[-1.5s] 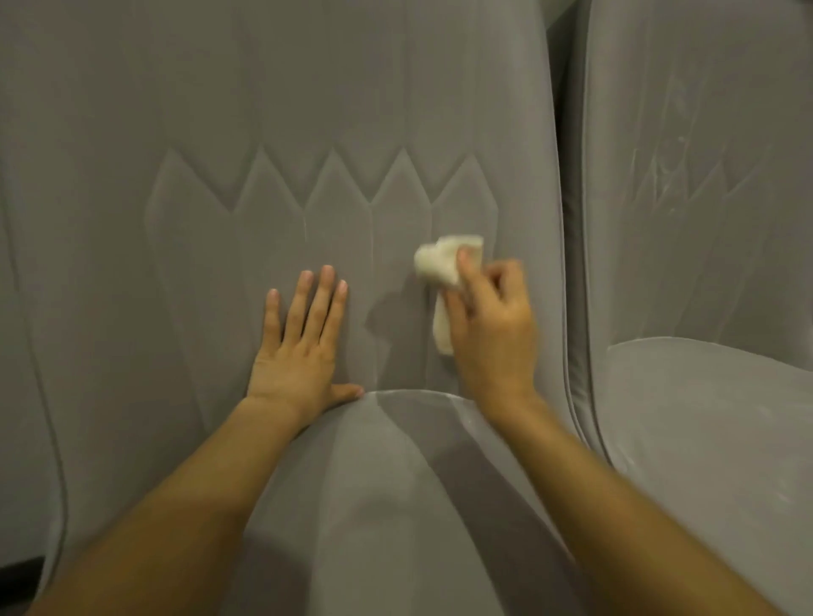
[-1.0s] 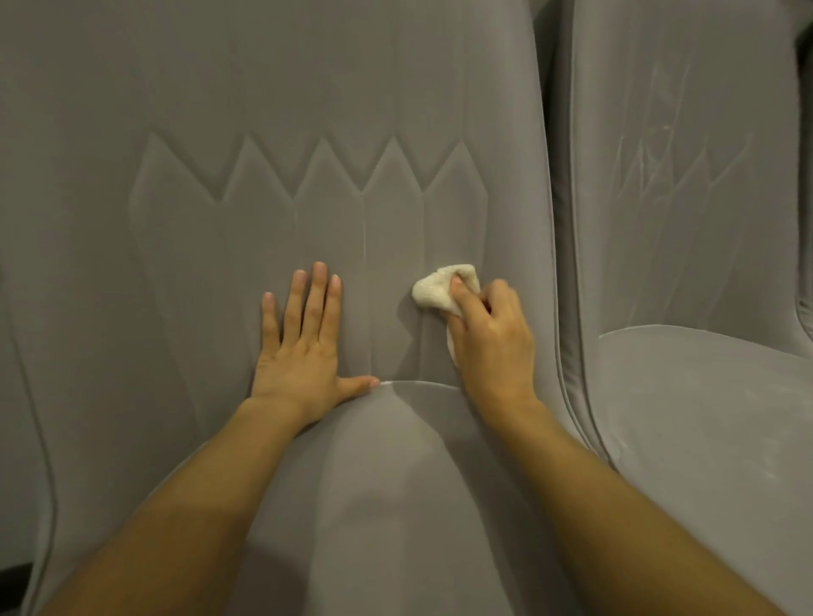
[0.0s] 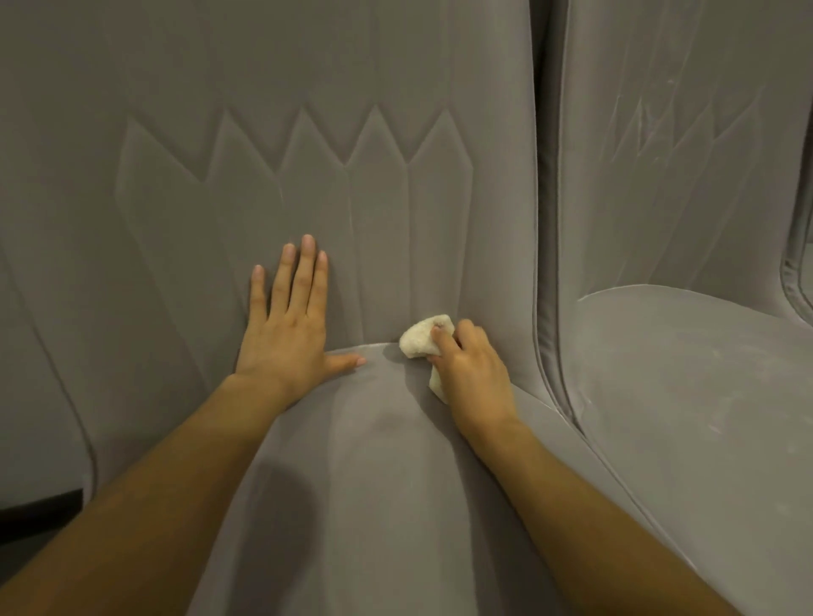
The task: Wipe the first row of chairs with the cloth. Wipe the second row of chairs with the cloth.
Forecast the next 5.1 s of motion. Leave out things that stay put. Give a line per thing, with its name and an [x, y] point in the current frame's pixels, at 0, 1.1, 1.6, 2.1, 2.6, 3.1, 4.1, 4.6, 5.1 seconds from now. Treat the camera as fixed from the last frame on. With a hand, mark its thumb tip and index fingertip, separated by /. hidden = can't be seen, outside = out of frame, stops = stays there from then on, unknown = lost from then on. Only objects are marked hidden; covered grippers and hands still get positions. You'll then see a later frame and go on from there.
small white cloth: [426, 339] hidden hidden [811, 346] [756, 339] [739, 341] [755, 329] [697, 337] [621, 323]

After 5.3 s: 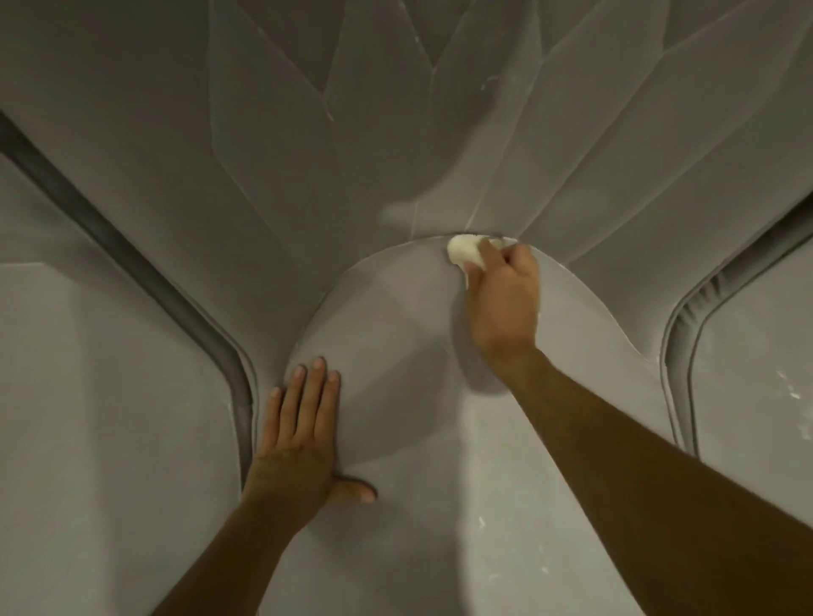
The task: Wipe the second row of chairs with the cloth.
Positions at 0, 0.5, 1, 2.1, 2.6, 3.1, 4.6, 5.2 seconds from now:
small white cloth: [466, 251] [326, 359] [442, 317] [557, 492] [442, 508] [505, 519] [460, 541] [405, 452]
left hand: [388, 482]/[327, 386] [374, 477]/[294, 423] [384, 551]/[302, 426] outside/[364, 486] outside/[370, 504] outside/[404, 509] outside/[303, 537] outside/[254, 553]
right hand: [478, 263]/[473, 243] [353, 383]/[332, 355] [452, 338]/[448, 304] [533, 505]/[544, 527] [445, 535]/[448, 493] [505, 565]/[516, 526] [455, 558]/[453, 529] [424, 468]/[419, 445]

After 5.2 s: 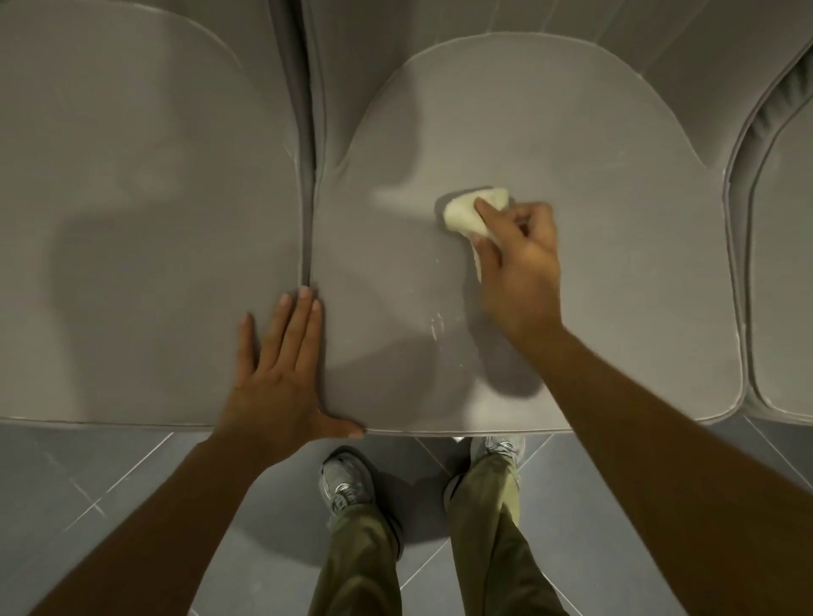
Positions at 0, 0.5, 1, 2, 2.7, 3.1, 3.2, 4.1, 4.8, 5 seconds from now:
small white cloth: [471, 215] [442, 235] [454, 247] [399, 305] [349, 390] [383, 386] [362, 408] [529, 221] [619, 121] [442, 115]
left hand: [370, 426]/[306, 319] [371, 420]/[301, 327] [374, 422]/[316, 305] [327, 454]/[269, 332] [327, 469]/[269, 339] [350, 452]/[304, 331] [330, 455]/[285, 333] [447, 363]/[377, 257] [454, 222]/[381, 169] [429, 208]/[356, 147]
right hand: [490, 230]/[487, 209] [448, 252]/[442, 227] [449, 254]/[449, 242] [404, 327]/[404, 304] [371, 409]/[358, 385] [404, 413]/[393, 380] [388, 433]/[368, 401] [536, 240]/[547, 201] [618, 146]/[624, 117] [458, 151]/[457, 116]

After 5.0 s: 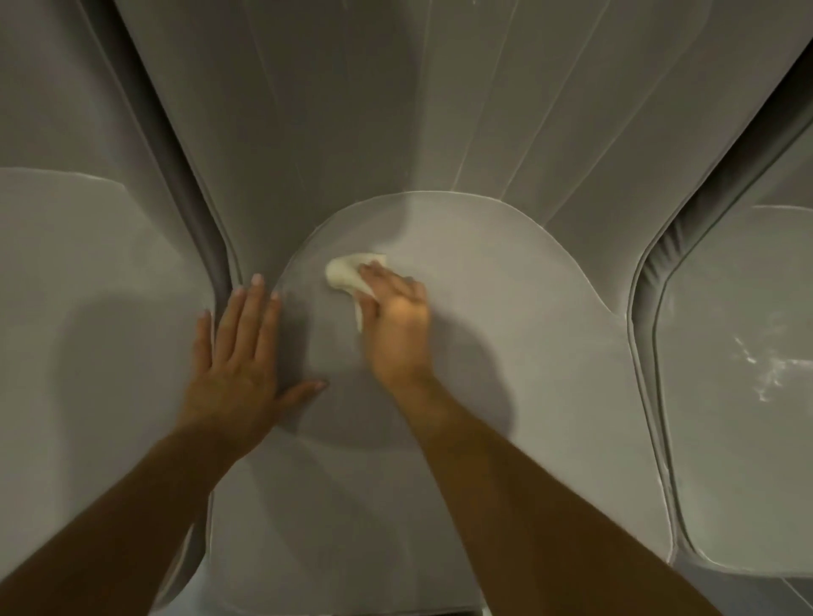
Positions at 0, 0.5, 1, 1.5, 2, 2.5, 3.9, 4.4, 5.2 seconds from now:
small white cloth: [352, 274] [364, 172] [306, 113] [300, 145] [295, 93] outside hidden hidden outside
left hand: [332, 370]/[271, 301] [299, 273]/[241, 188] [300, 229]/[223, 169] [301, 230]/[223, 171] [307, 228]/[243, 147] [315, 132]/outside outside outside [310, 96]/outside
right hand: [369, 305]/[365, 276] [378, 195]/[384, 155] [316, 124]/[330, 62] [312, 159]/[311, 109] [315, 118]/[308, 57] [296, 25]/outside unknown

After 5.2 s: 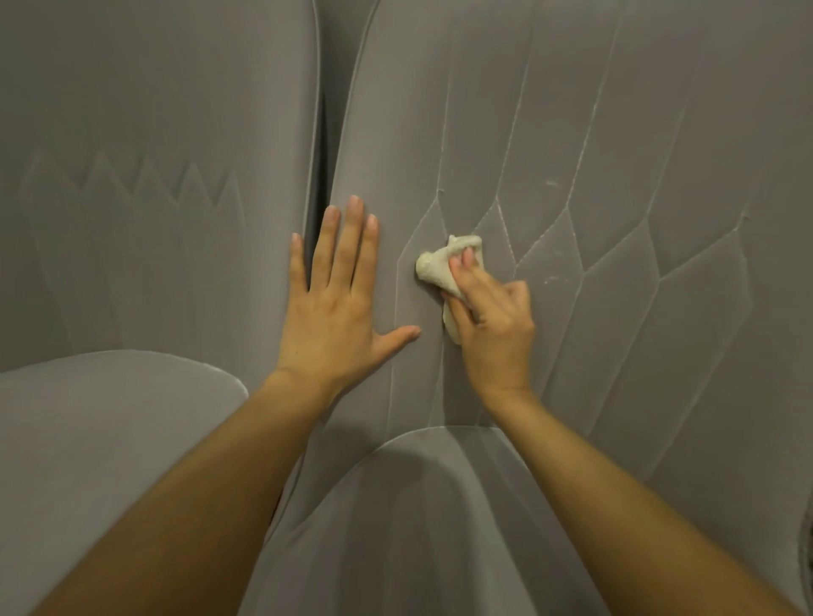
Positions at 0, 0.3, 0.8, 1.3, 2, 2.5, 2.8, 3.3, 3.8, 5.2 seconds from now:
small white cloth: [443, 268] [463, 225] [470, 272] [477, 289] [542, 70] outside [504, 71] [520, 21] [523, 9] [507, 196]
left hand: [418, 323]/[364, 213] [391, 371]/[342, 266] [389, 363]/[338, 268] [405, 342]/[358, 237] [449, 224]/[419, 115] [452, 203]/[419, 99] [452, 203]/[419, 99] [450, 203]/[417, 105] [449, 202]/[415, 106] [455, 221]/[440, 130]
right hand: [449, 294]/[458, 255] [461, 249]/[482, 207] [463, 302]/[489, 259] [483, 321]/[496, 281] [544, 80]/[562, 50] outside [505, 87]/[528, 55] [526, 26]/[556, 31] outside [513, 222]/[528, 188]

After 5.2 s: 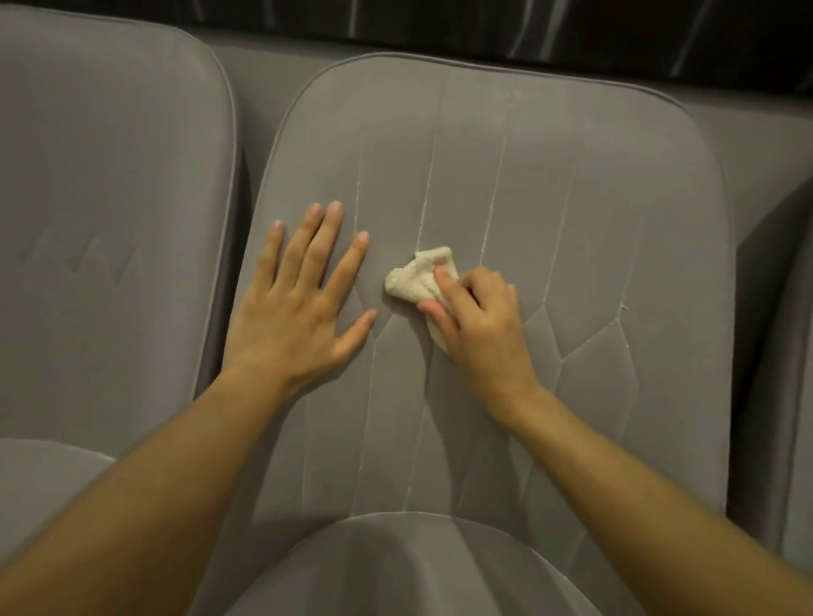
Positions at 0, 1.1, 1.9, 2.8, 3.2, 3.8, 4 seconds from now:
small white cloth: [420, 282] [447, 266] [426, 327] [395, 395] [403, 368] [354, 466] [445, 360]
left hand: [370, 306]/[353, 222] [367, 360]/[355, 280] [359, 373]/[350, 293] [336, 420]/[333, 343] [319, 449]/[309, 370] [318, 453]/[306, 371] [322, 452]/[310, 366]
right hand: [427, 306]/[440, 274] [447, 286]/[470, 260] [428, 345]/[449, 308] [397, 420]/[413, 382] [408, 391]/[426, 356] [358, 483]/[367, 439] [447, 383]/[470, 347]

